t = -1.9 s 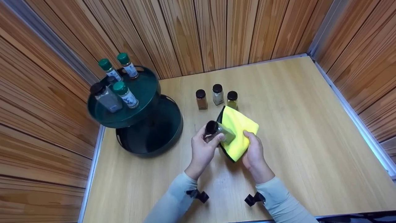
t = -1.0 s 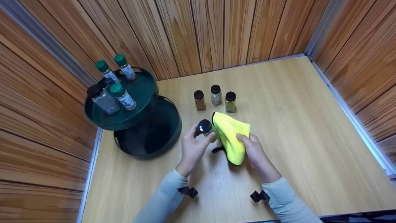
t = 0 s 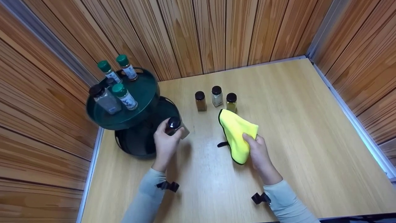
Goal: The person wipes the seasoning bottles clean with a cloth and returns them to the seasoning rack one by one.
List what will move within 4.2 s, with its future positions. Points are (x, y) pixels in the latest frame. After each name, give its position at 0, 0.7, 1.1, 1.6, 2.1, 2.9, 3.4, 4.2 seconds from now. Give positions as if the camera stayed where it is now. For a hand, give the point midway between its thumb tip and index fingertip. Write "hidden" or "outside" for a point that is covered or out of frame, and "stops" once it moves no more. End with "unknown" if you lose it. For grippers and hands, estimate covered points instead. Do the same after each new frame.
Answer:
black-capped jar of greenish-brown spice: (178, 126) (155, 126) (145, 127) (136, 130) (134, 131) (135, 130) (135, 130) hidden
left hand: (181, 124) (159, 123) (146, 124) (138, 126) (136, 126) (137, 126) (138, 126) (152, 122)

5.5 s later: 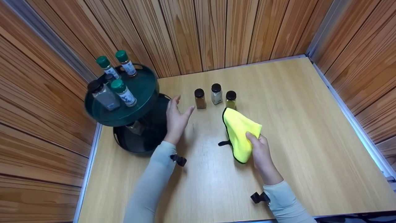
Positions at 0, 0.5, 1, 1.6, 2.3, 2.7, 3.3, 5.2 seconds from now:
yellow cleaning cloth: (241, 132) (240, 132) (240, 131) (242, 130) (241, 130) (243, 128) (243, 127) (222, 140)
black-capped jar of orange-brown spice: (200, 99) (200, 99) (200, 99) (199, 97) (200, 97) (205, 107) (211, 131) hidden
left hand: (190, 101) (197, 99) (199, 97) (205, 97) (207, 97) (211, 108) (218, 131) (231, 141)
right hand: (248, 133) (248, 133) (248, 132) (249, 131) (249, 131) (250, 130) (250, 128) (234, 150)

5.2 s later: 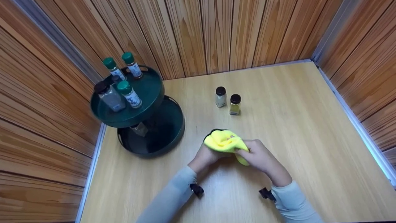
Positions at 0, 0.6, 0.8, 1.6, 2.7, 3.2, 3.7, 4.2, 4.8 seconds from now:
yellow cleaning cloth: (226, 143) (219, 138) (223, 145) (221, 147) (235, 139) (234, 133) (236, 136) stops
left hand: (235, 145) (227, 143) (234, 143) unknown
right hand: (238, 154) (223, 145) (232, 150) (229, 152) (240, 138) (243, 131) (245, 133) stops

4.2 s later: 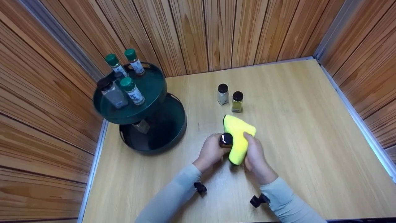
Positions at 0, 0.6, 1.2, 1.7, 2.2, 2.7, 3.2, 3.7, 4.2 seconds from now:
yellow cleaning cloth: (238, 136) (240, 135) (247, 133) (247, 131) (245, 129) (239, 132) (239, 135) stops
right hand: (246, 133) (247, 133) (255, 131) (256, 129) (254, 128) (247, 132) (244, 133) stops

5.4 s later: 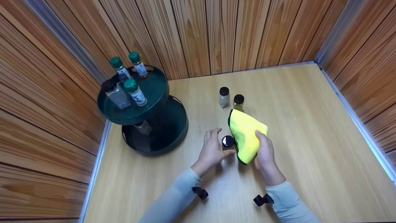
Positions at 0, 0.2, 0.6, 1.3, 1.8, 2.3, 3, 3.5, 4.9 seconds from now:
yellow cleaning cloth: (246, 133) (246, 133) (247, 131) (238, 137) (239, 135) (240, 134) stops
right hand: (257, 131) (257, 130) (257, 129) (245, 138) (246, 135) (247, 133) (248, 133) (254, 131) (251, 130)

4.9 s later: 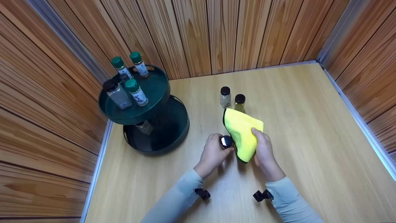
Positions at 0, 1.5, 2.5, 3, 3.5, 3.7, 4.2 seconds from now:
yellow cleaning cloth: (243, 132) (237, 135) (235, 139) (238, 136) (238, 138) (236, 138) (242, 139)
right hand: (252, 130) (244, 135) (241, 139) (244, 137) (243, 140) (243, 139) (249, 137)

